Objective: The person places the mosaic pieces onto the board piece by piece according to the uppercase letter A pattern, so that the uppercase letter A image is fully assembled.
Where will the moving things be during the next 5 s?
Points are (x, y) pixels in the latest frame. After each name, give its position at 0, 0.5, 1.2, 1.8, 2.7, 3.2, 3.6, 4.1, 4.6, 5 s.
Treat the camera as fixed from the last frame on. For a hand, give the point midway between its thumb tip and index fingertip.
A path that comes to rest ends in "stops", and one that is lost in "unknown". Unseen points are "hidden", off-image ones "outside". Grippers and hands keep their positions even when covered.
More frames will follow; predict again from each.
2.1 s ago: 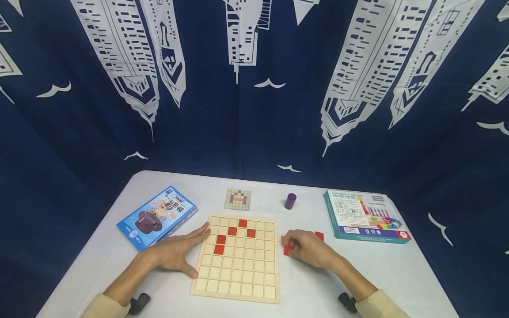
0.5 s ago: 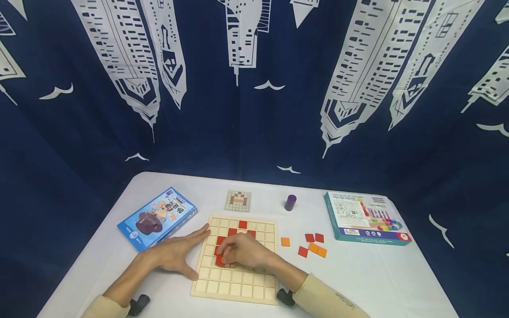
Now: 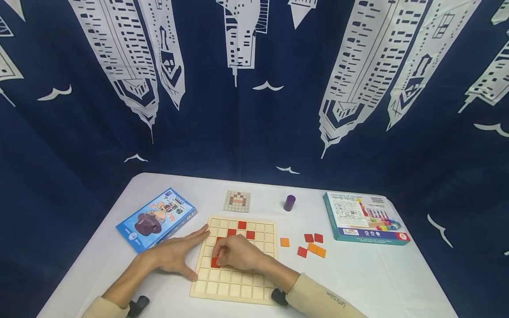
red square tile: (302, 252) (302, 252) (302, 252) (302, 252) (302, 252) (299, 250) (300, 250) (295, 249) (282, 242) (263, 241)
right hand: (221, 261) (222, 262) (223, 263) (255, 253) (307, 249) (305, 249) (306, 251) (300, 248) (288, 242) (269, 239)

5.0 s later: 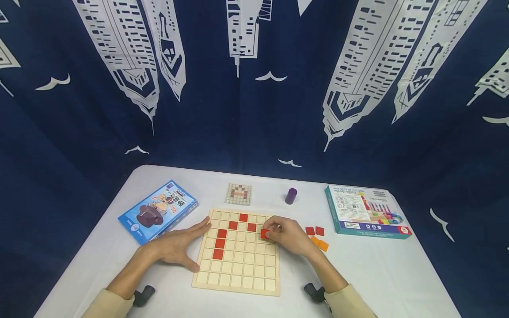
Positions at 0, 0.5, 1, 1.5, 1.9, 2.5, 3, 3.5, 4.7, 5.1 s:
red square tile: (309, 231) (309, 231) (309, 231) (309, 231) (309, 231) (309, 231) (309, 231) (309, 231) (305, 229) (296, 230)
right hand: (271, 232) (267, 230) (267, 235) (266, 237) (267, 236) (300, 229) (315, 228) (316, 232) (311, 229) (302, 228)

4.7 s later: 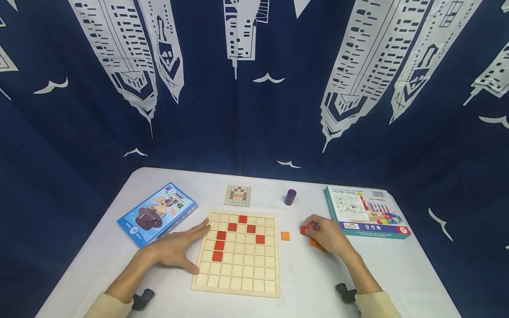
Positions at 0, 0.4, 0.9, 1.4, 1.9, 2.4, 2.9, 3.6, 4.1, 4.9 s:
red square tile: (305, 230) (295, 231) (280, 235) (266, 244) (260, 250) stops
right hand: (310, 229) (301, 229) (286, 234) (272, 243) (268, 248) (267, 249) (272, 246) (314, 232) (322, 235) (320, 234)

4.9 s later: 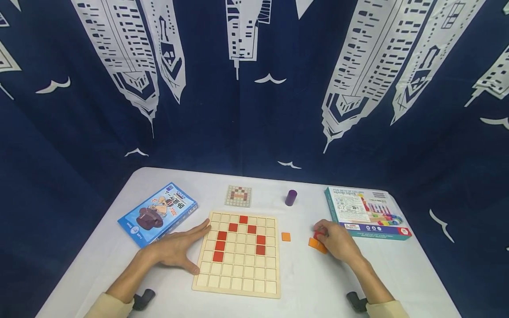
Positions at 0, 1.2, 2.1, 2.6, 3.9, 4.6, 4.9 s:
red square tile: (319, 233) (270, 255) (260, 261) stops
right hand: (321, 235) (275, 253) (264, 260) (264, 260) (289, 238) (293, 240) (291, 242)

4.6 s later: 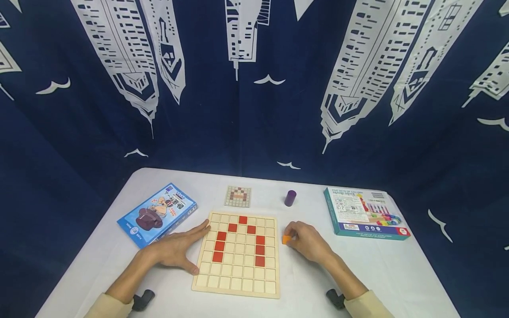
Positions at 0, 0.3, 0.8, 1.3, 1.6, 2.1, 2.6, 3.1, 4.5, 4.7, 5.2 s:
orange square tile: (285, 238) (285, 241) (275, 242) (253, 244) (241, 245) (231, 247) stops
orange square tile: (312, 243) (312, 243) (312, 243) (312, 243) (312, 243) (312, 243) (312, 243) (312, 243) (311, 242) (311, 241) (303, 238)
right hand: (292, 241) (291, 242) (279, 243) (256, 244) (244, 245) (234, 247) (234, 246) (234, 246) (316, 241) (316, 241) (308, 239)

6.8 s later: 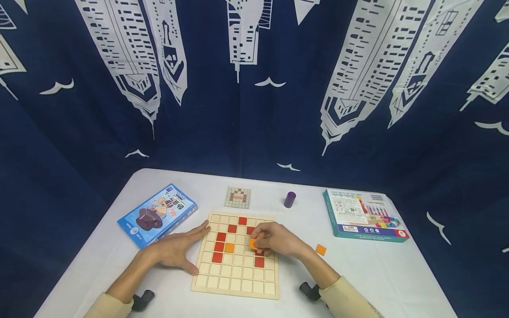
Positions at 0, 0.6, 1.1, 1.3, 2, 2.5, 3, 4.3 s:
orange square tile: (254, 244) (239, 248) stops
orange square tile: (321, 250) (321, 250) (321, 250) (321, 250) (321, 249) (321, 248) (319, 245) (264, 245)
right hand: (258, 243) (245, 248) (245, 248) (247, 247) (307, 243) (325, 247) (323, 248) (271, 244)

